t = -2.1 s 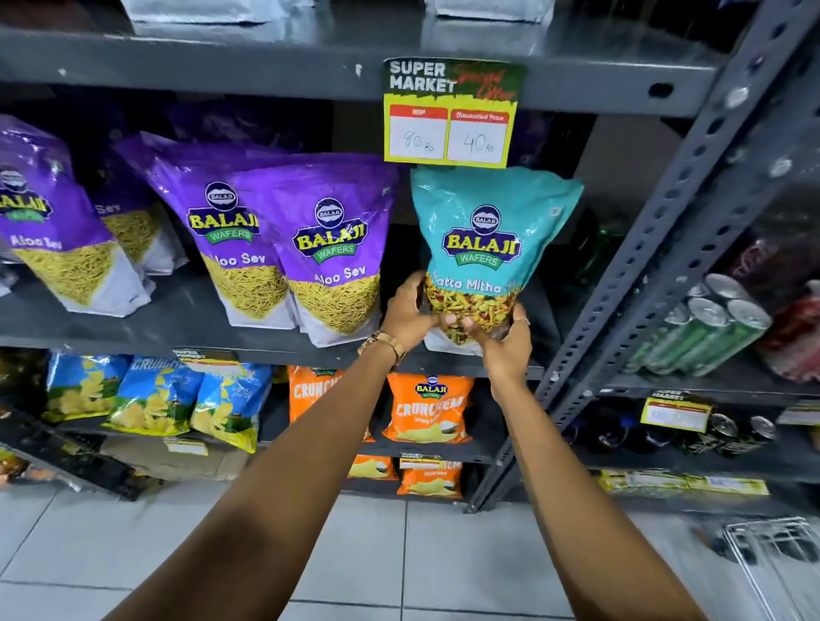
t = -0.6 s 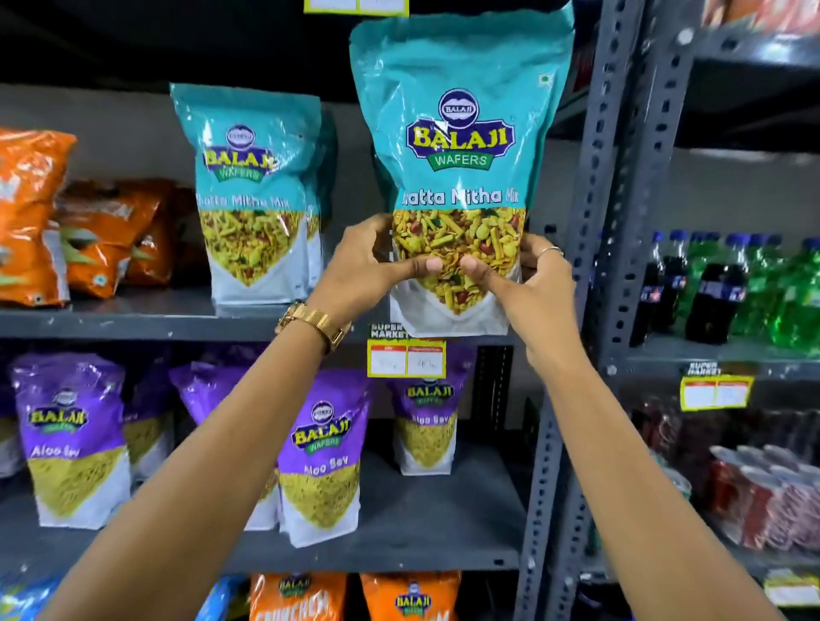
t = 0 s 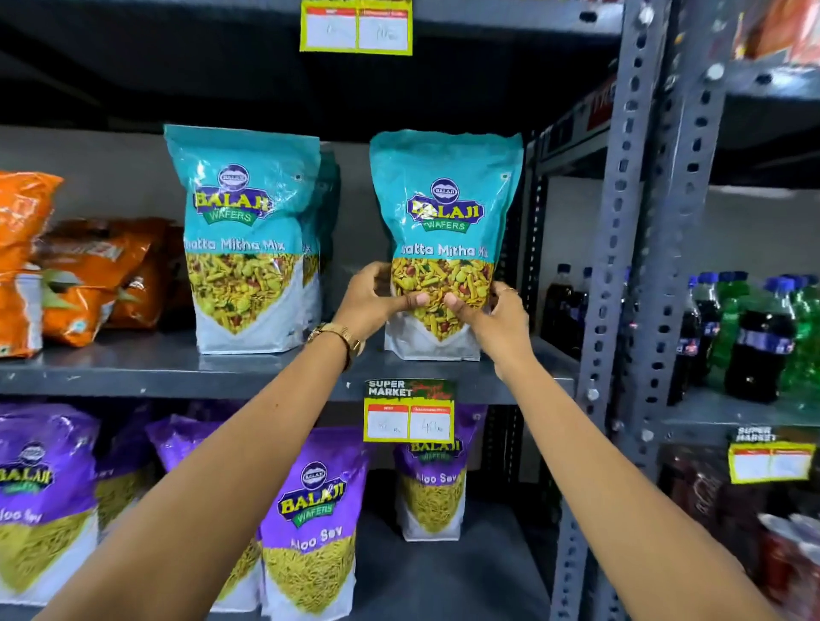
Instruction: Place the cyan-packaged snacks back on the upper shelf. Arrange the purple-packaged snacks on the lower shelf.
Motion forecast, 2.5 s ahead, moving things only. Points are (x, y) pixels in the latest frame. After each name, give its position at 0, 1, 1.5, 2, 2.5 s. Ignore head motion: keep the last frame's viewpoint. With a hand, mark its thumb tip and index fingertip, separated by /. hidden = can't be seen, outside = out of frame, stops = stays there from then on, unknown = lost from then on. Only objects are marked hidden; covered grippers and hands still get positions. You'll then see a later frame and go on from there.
purple Balaji Aloo Sev bag: (311, 525) (311, 525) (311, 525) (326, 521) (437, 512)
cyan Balaji Khatta Mitha bag: (442, 243) (426, 326) stops
left hand: (423, 301)/(403, 277) (381, 322)/(357, 289) (305, 505)/(272, 471) (317, 557)/(301, 563) (426, 557)/(402, 546)
right hand: (442, 296)/(463, 291) (451, 323)/(477, 295) (357, 511)/(374, 489) (338, 559)/(358, 533) (440, 550)/(460, 529)

